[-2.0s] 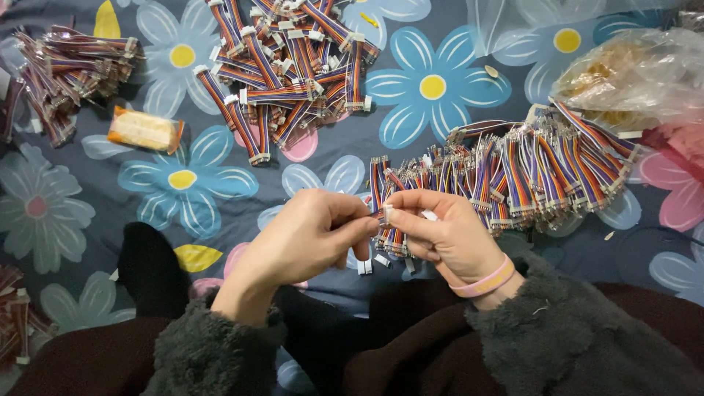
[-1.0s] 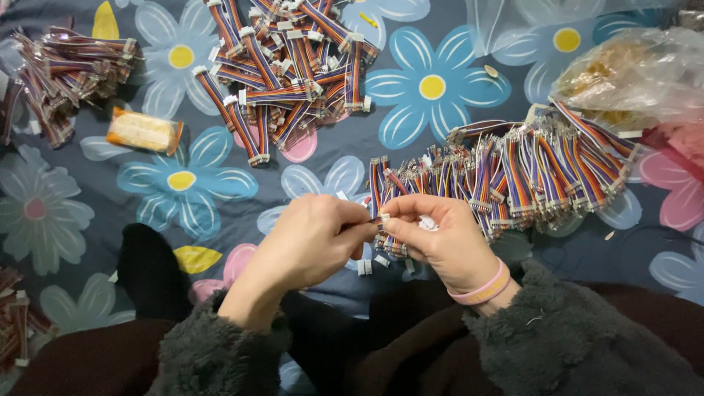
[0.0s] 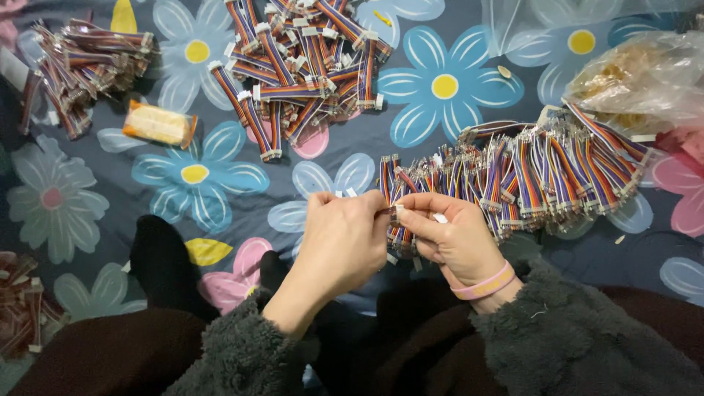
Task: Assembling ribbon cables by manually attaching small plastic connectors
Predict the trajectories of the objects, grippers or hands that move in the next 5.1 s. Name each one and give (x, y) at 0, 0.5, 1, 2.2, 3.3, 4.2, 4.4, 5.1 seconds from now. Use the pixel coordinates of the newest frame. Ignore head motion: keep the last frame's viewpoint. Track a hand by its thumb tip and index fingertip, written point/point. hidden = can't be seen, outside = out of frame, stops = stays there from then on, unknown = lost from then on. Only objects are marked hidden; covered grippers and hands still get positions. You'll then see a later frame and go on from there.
multicolored ribbon cable: hidden hidden (455, 199) (399, 194) (384, 210) (371, 221) stops
handful of white plastic connectors: (438, 218) (574, 179) hidden hidden (417, 232) hidden hidden hidden
left hand: (387, 220)/(382, 225) (495, 250)/(443, 244) (468, 232)/(421, 239) (402, 186)/(415, 185) (380, 219)/(396, 214) (373, 226)/(373, 241) (370, 226)/(372, 243) (373, 229)/(371, 237)
right hand: (398, 211)/(399, 203) (581, 113)/(552, 114) (475, 189)/(473, 205) (418, 232)/(411, 240) (405, 198)/(395, 193) (403, 217)/(383, 210) (403, 217)/(385, 209) (397, 224)/(387, 210)

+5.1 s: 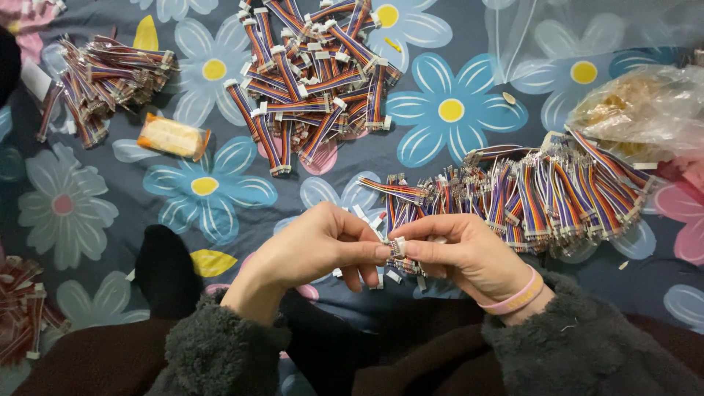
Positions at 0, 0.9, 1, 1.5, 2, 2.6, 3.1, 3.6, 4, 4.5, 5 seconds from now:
multicolored ribbon cable: (385, 250) (395, 239) (395, 240) (399, 232) (331, 115) stops
multicolored ribbon cable: (393, 190) (393, 190) (393, 190) (393, 190) (402, 186) (393, 199) (399, 193) (404, 198) (397, 244) (397, 262) (415, 231)
handful of white plastic connectors: hidden (442, 242) (443, 243) (445, 241) (463, 219) hidden hidden hidden hidden hidden (455, 237)
left hand: (385, 257)/(383, 265) (398, 252)/(400, 268) (390, 249)/(389, 270) (393, 241)/(385, 266) (380, 188)/(385, 185) (422, 226)/(430, 211) (423, 214)/(429, 212) (418, 202)/(422, 217) (413, 209)/(428, 219) (426, 232)/(431, 249) (416, 228)/(424, 231)
right hand: (410, 252)/(399, 236) (403, 243)/(403, 230) (404, 242)/(404, 230) (405, 237)/(402, 226) (424, 207)/(424, 185) (418, 239)/(406, 250) (418, 230)/(419, 246) (416, 241)/(419, 257) (436, 212)/(420, 221) (435, 206)/(414, 214) (441, 194)/(412, 196)

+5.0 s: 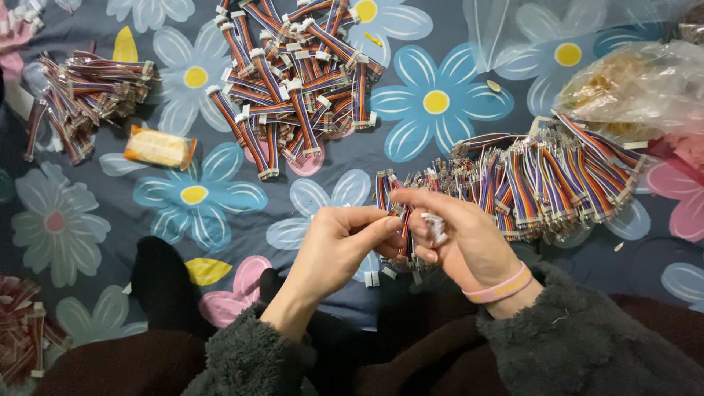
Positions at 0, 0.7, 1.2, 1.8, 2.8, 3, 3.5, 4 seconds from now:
multicolored ribbon cable: (396, 225) (397, 238) (381, 251) (377, 247) (374, 232) (373, 231) (371, 230) (375, 225)
handful of white plastic connectors: (436, 229) (429, 244) hidden hidden (424, 226) stops
left hand: (395, 223)/(404, 225) (397, 248)/(408, 254) (381, 252)/(385, 257) (378, 251)/(380, 259) (369, 237)/(370, 255) (370, 233)/(371, 250) (366, 214)/(359, 233) (370, 209)/(351, 229)
right hand: (418, 187)/(391, 192) (414, 207)/(403, 213) (409, 230)/(393, 218) (402, 239)/(394, 225) (391, 228)/(388, 217) (387, 231)/(385, 219) (393, 225)/(390, 214) (394, 225)/(391, 211)

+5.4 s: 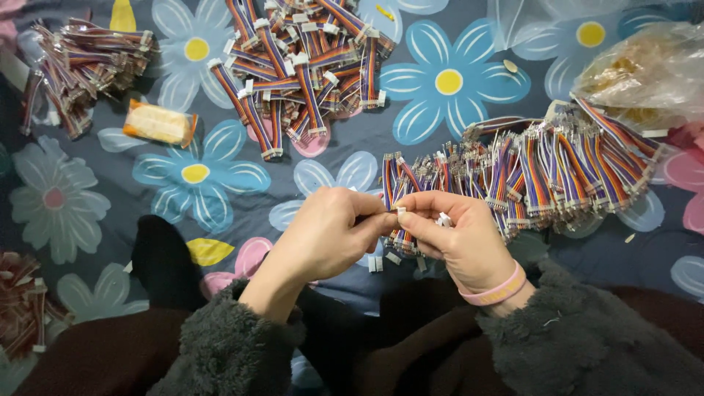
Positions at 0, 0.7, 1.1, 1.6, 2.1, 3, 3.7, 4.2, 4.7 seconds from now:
multicolored ribbon cable: hidden (414, 177) (404, 184) (396, 194) (407, 244) (383, 199) (394, 220) (389, 227) (389, 227)
handful of white plastic connectors: (443, 220) hidden hidden (457, 220) (447, 216) (431, 209) hidden hidden hidden
left hand: (386, 221)/(377, 244) (423, 174)/(407, 182) (409, 173)/(401, 178) (395, 171)/(408, 172) (423, 219)/(438, 229) (395, 193)/(404, 197) (395, 225)/(409, 225) (387, 229)/(390, 240) (388, 231)/(391, 242)
right hand: (401, 216)/(399, 204) (452, 164)/(443, 171) (420, 219)/(417, 231) (422, 221)/(411, 229) (424, 191)/(412, 200) (428, 202)/(408, 173) (418, 211)/(403, 193) (423, 218)/(408, 202) (418, 219)/(405, 204)

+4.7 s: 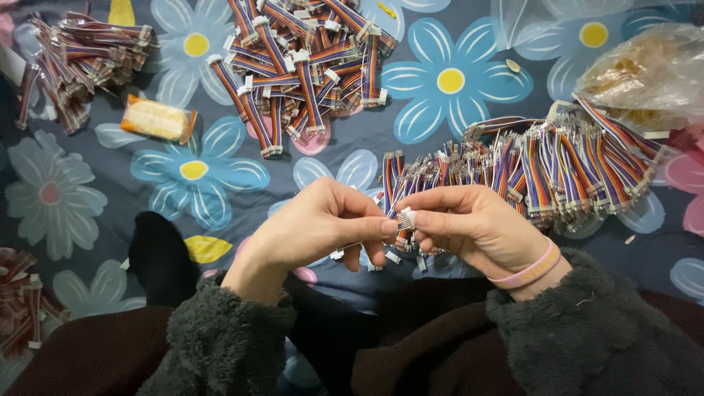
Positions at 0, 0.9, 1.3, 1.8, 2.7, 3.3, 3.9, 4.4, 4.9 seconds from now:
multicolored ribbon cable: (391, 228) (389, 228) (387, 229) (389, 220) (390, 216) (397, 199) (400, 204) (309, 54) (309, 54)
multicolored ribbon cable: hidden hidden hidden hidden hidden hidden hidden (443, 190) (409, 175)
handful of white plastic connectors: hidden hidden (444, 217) (436, 219) (430, 216) (446, 199) (443, 204) (504, 187) hidden
left hand: (389, 232)/(393, 243) (389, 234)/(388, 245) (385, 233)/(385, 247) (392, 226)/(391, 245) (381, 212)/(366, 234) (392, 205)/(382, 211) (398, 207)/(391, 210) (442, 222)/(423, 206) (415, 199)/(418, 189)
right hand: (419, 220)/(406, 205) (418, 219)/(406, 207) (409, 228)/(402, 211) (402, 220)/(401, 207) (397, 217)/(397, 204) (417, 198)/(414, 186) (415, 201)/(412, 189) (493, 132)/(481, 142) (413, 209)/(406, 213)

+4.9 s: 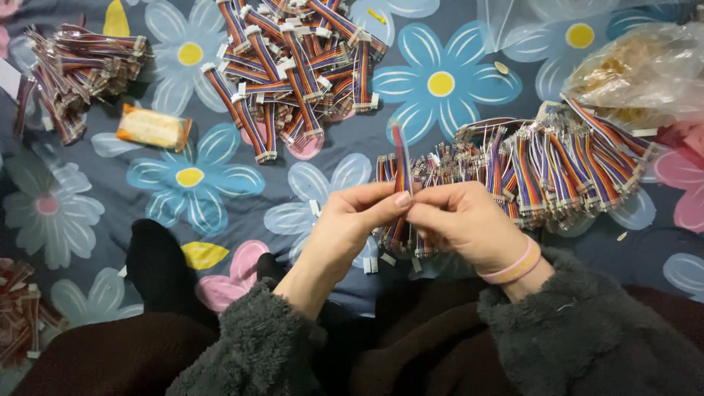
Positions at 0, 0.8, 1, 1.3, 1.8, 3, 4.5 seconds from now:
multicolored ribbon cable: (403, 176) (395, 242) (389, 241) (387, 203) (392, 217) (391, 217) (378, 235)
handful of white plastic connectors: hidden hidden hidden (437, 212) (450, 218) hidden hidden
left hand: (409, 199)/(412, 189) (423, 221)/(426, 230) (413, 218)/(421, 222) (395, 197)/(403, 198) (392, 223)/(402, 223) (391, 222)/(404, 216) (377, 239)/(377, 247)
right hand: (408, 210)/(401, 214) (419, 190)/(411, 194) (425, 195)/(402, 199) (423, 182)/(398, 166) (430, 175)/(421, 183) (406, 204)/(390, 202) (406, 226)/(393, 213)

